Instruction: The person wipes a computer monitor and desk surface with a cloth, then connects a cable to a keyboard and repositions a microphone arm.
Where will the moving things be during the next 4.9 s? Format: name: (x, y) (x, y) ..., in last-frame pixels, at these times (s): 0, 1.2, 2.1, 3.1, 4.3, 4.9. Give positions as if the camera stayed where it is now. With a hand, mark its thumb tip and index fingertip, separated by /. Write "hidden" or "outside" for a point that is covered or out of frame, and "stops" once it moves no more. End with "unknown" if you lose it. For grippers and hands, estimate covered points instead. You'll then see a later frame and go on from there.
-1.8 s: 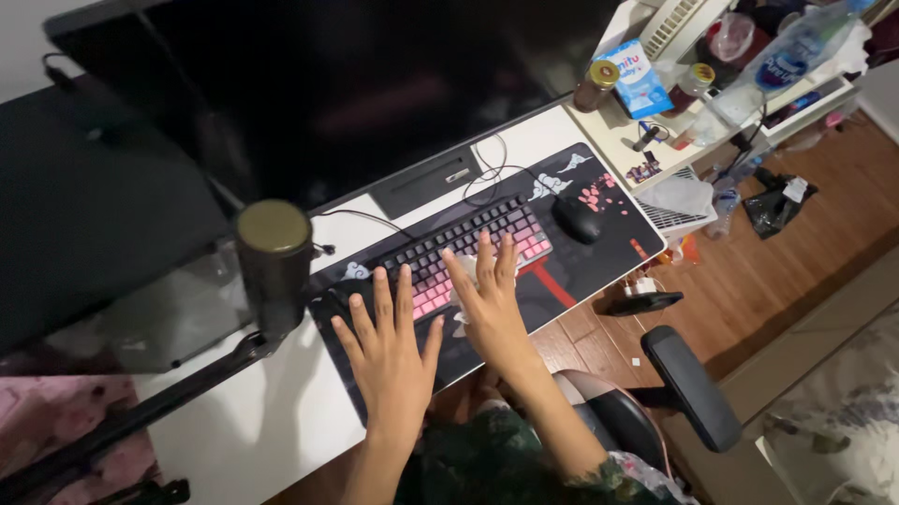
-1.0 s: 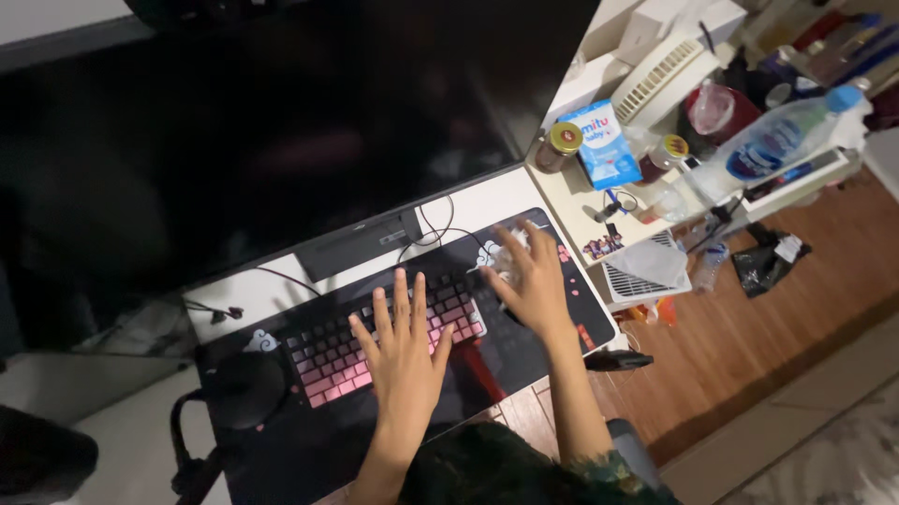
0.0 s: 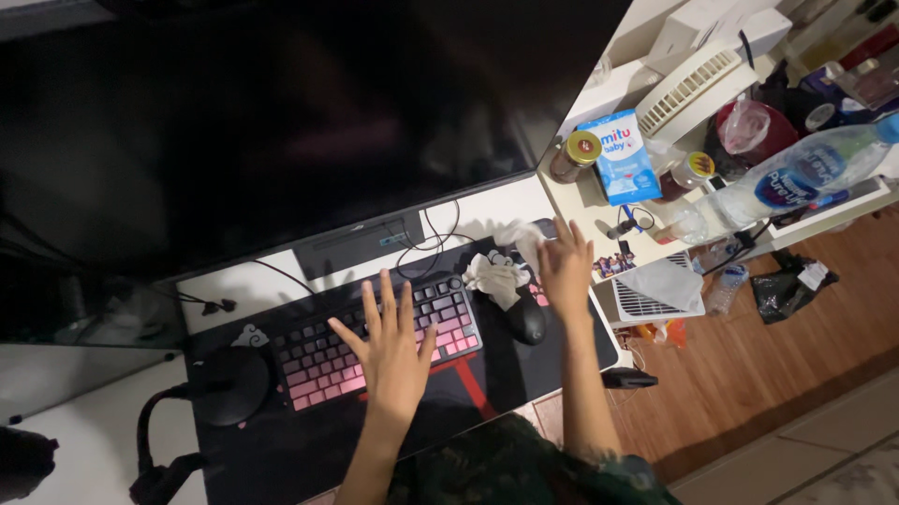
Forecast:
white wiping cloth: (524, 240) (448, 387) (436, 366) (432, 358) (596, 2) outside
left hand: (433, 323)/(404, 284) (412, 398)/(419, 397) (376, 355)/(390, 338) (390, 341)/(384, 325) (277, 363)/(282, 344) (336, 331)/(343, 316)
right hand: (542, 248)/(543, 251) (470, 391)/(458, 320) (493, 335)/(479, 340) (444, 351)/(422, 306) (523, 48)/outside (552, 55)/(599, 9)

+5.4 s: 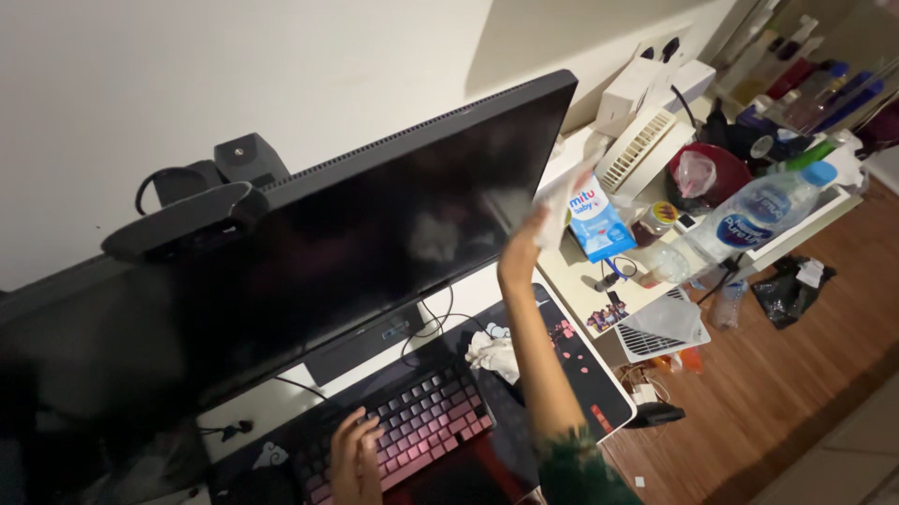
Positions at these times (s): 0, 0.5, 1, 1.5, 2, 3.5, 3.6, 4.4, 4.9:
white wiping cloth: (556, 208) (518, 284) (333, 287) (586, 226) (310, 339) (519, 196) (474, 163) (325, 414) (264, 406)
left hand: (367, 439)/(372, 422) (357, 446)/(363, 428) (338, 469)/(344, 453) (311, 478)/(322, 461) (306, 481)/(318, 462) (297, 490)/(310, 471) (300, 488)/(314, 471) (275, 482)/(260, 457) (226, 442)/(251, 411)
right hand: (534, 214)/(547, 195) (510, 266)/(524, 255) (327, 327)/(299, 304) (605, 219)/(629, 196) (316, 351)/(286, 347) (500, 196)/(517, 180) (439, 190)/(470, 156) (313, 404)/(312, 407) (348, 382)/(333, 346)

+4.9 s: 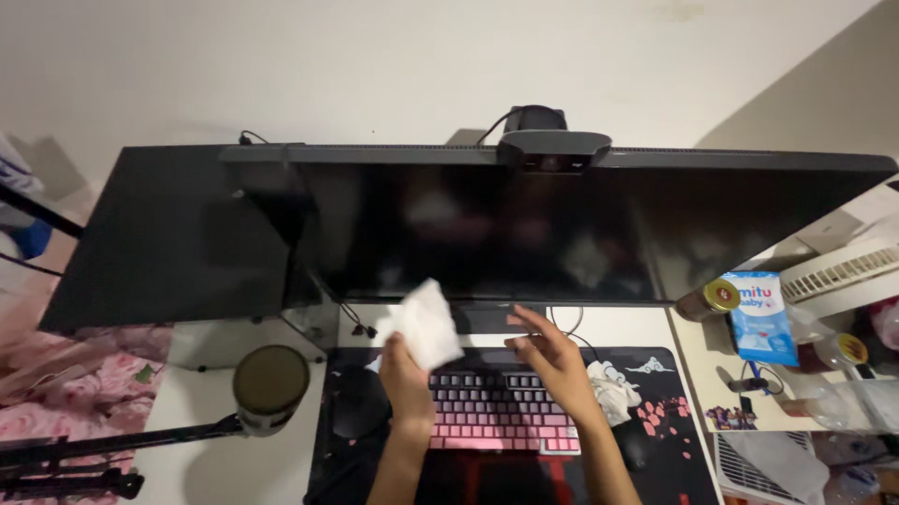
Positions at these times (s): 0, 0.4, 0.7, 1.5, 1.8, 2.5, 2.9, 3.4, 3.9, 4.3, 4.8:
white wiping cloth: (426, 325) (376, 269) (380, 192) (329, 188) (466, 208) (510, 449) (552, 452) (544, 460) (537, 492) outside (587, 431)
left hand: (391, 335)/(411, 323) (350, 286)/(323, 278) (393, 207)/(360, 187) (311, 231)/(309, 235) (476, 230)/(472, 228) (483, 438)/(483, 434) (457, 435)/(458, 430) (442, 437)/(443, 429) (446, 445)/(450, 438) (445, 442)/(449, 440) (440, 440)/(443, 435)
right hand: (517, 345)/(515, 308) (550, 373)/(540, 351) (547, 385)/(537, 370) (551, 416)/(538, 395) (541, 428)/(528, 409) (516, 427)/(514, 409) (546, 440)/(550, 422) (542, 468)/(551, 450) (538, 494)/(545, 492) (552, 489)/(559, 482) (576, 399)/(572, 392)

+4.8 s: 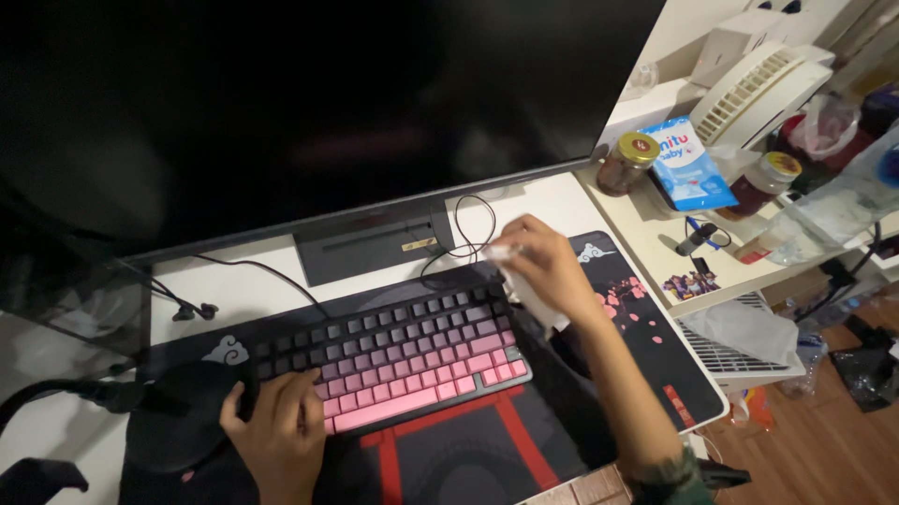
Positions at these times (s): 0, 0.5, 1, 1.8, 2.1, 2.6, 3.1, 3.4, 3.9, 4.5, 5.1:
white wiping cloth: (528, 292) (504, 163) (505, 167) (488, 184) (526, 265) (492, 260) (543, 234) (595, 211) (650, 321) (505, 416) (373, 460)
crumpled white tissue: (541, 294) (541, 294) (541, 294) (541, 294) (541, 294) (528, 288) (581, 264) hidden hidden hidden hidden
left hand: (308, 388)/(311, 378) (312, 396)/(314, 382) (321, 404)/(328, 392) (315, 382)/(318, 370) (314, 382)/(316, 372) (301, 386)/(306, 386) (291, 399)/(289, 393) (293, 410)/(290, 395) (295, 405)/(293, 395) (373, 489)/(374, 476) outside
right hand: (501, 252)/(492, 244) (497, 145)/(511, 147) (499, 138)/(514, 141) (471, 167)/(488, 166) (512, 240)/(511, 230) (515, 286)/(500, 270) (553, 248)/(545, 235) (592, 221)/(588, 209) (631, 361)/(636, 336) (546, 439)/(536, 445) outside/(327, 452)

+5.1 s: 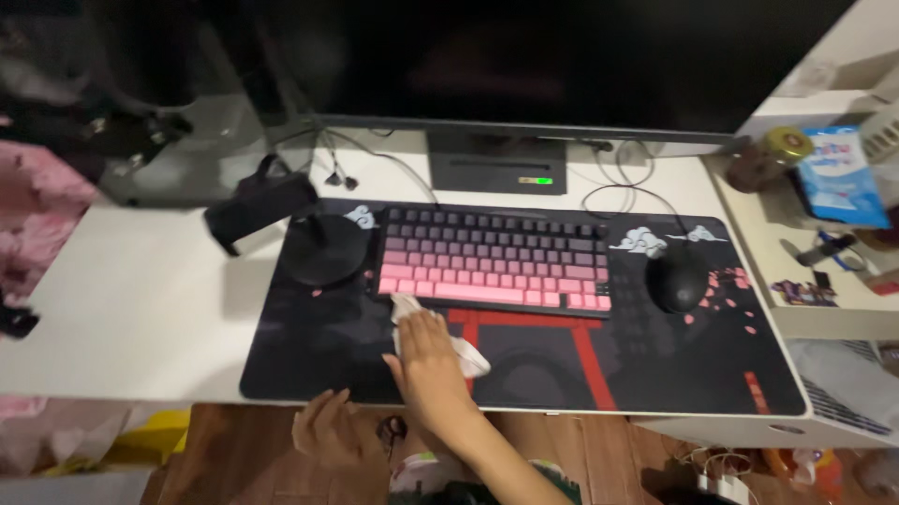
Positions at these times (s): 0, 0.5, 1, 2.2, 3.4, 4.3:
white wiping cloth: (438, 341) (325, 311) (274, 374) (493, 386) (617, 406) (362, 342)
left hand: (350, 404)/(341, 392) (242, 453)/(227, 452) (246, 430)/(232, 421) (486, 394)/(466, 347) (620, 429)/(618, 382) (394, 350)/(364, 319)
right hand: (389, 358)/(406, 319) (370, 346)/(350, 329) (324, 352)/(298, 354) (656, 357)/(657, 331) (672, 339)/(677, 314) (657, 340)/(649, 324)

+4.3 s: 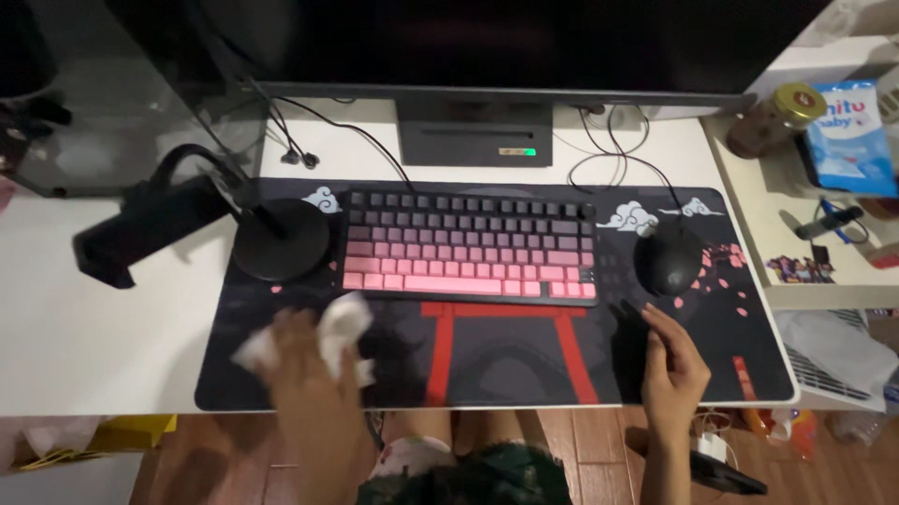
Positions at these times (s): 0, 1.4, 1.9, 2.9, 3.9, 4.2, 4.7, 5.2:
white wiping cloth: (323, 341) (231, 339) stops
pink and black keyboard: (469, 247) (461, 291) (450, 289) (438, 282) (459, 289) (463, 285) (467, 286) (465, 264)
black keyboard cable: (358, 130) (358, 130) (347, 127) (308, 165) (342, 93) (354, 113) (393, 134) (346, 98)
left hand: (359, 352)/(322, 318) (276, 276)/(309, 258) (276, 279)/(307, 254) (274, 265)/(315, 245) (296, 278)/(316, 248) (294, 277)/(309, 252) (285, 276)/(324, 253) (301, 224)/(329, 216)
right hand: (657, 334)/(649, 316) (532, 186)/(519, 176) (404, 224)/(396, 206) (340, 244)/(322, 207) (381, 101)/(396, 95) (415, 152)/(431, 145) (489, 146)/(499, 142) (398, 146)/(414, 150)

